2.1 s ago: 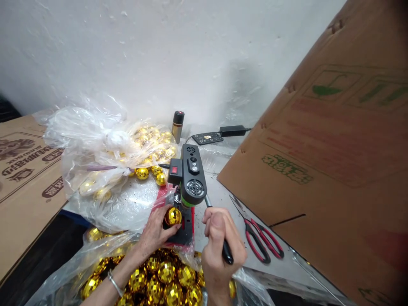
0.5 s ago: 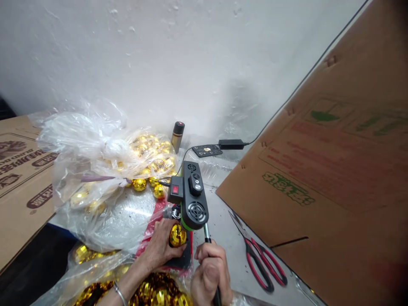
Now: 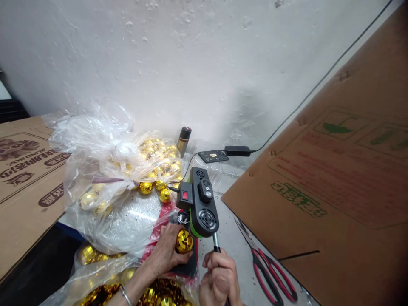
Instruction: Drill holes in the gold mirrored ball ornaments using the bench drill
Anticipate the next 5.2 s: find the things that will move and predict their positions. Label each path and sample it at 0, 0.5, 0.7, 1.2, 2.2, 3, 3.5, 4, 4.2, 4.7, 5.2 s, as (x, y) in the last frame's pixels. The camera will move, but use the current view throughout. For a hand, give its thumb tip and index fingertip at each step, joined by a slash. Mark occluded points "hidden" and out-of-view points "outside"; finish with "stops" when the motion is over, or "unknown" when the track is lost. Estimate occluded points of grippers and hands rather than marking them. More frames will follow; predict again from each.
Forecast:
gold mirrored ball ornament: (184, 241) (183, 241) (183, 245) (164, 195) hidden hidden hidden hidden hidden hidden hidden
gold mirrored ball ornament: hidden hidden hidden hidden (175, 238) (181, 240) (183, 242) stops
bench drill lever with black grip: (221, 278) (233, 270) (238, 267) (233, 283) (241, 280) (237, 283) (224, 282) (222, 282) (222, 280) (220, 274) (206, 270)
left hand: (185, 253)/(185, 234) (187, 253)/(186, 233) (185, 263)/(184, 237) (165, 202)/(169, 193) (180, 243)/(173, 225) (186, 248)/(185, 231) (185, 251)/(184, 232) (184, 252)/(183, 234) (185, 252)/(185, 232) stops

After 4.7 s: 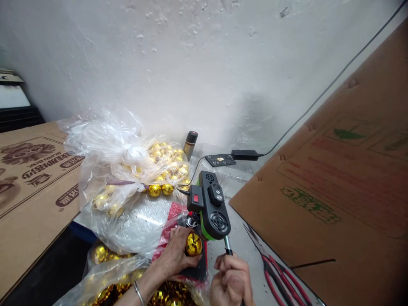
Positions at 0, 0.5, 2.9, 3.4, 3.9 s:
gold mirrored ball ornament: hidden hidden (181, 241) (189, 241) (190, 243)
bench drill lever with black grip: (234, 277) (218, 274) (253, 277) stops
left hand: (195, 259)/(195, 236) (194, 258)/(194, 235) (190, 244)/(178, 229) (194, 250)/(191, 232) (193, 250)/(190, 234)
right hand: (236, 270)/(220, 284) (218, 273)/(206, 276) unknown

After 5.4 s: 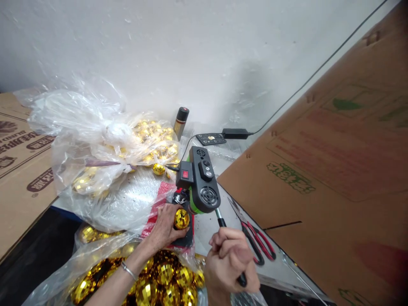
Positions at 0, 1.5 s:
left hand: (184, 227)/(183, 210) (140, 258)/(138, 247)
right hand: (237, 242)/(216, 256) (229, 227)/(210, 240)

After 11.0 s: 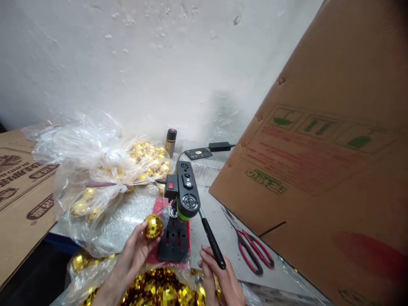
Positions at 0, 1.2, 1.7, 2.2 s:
gold mirrored ball ornament: (153, 226) (170, 229) (174, 234) (175, 235)
left hand: (148, 219)/(152, 218) (173, 234)/(167, 219) (175, 240)/(175, 224) (179, 244)/(178, 227)

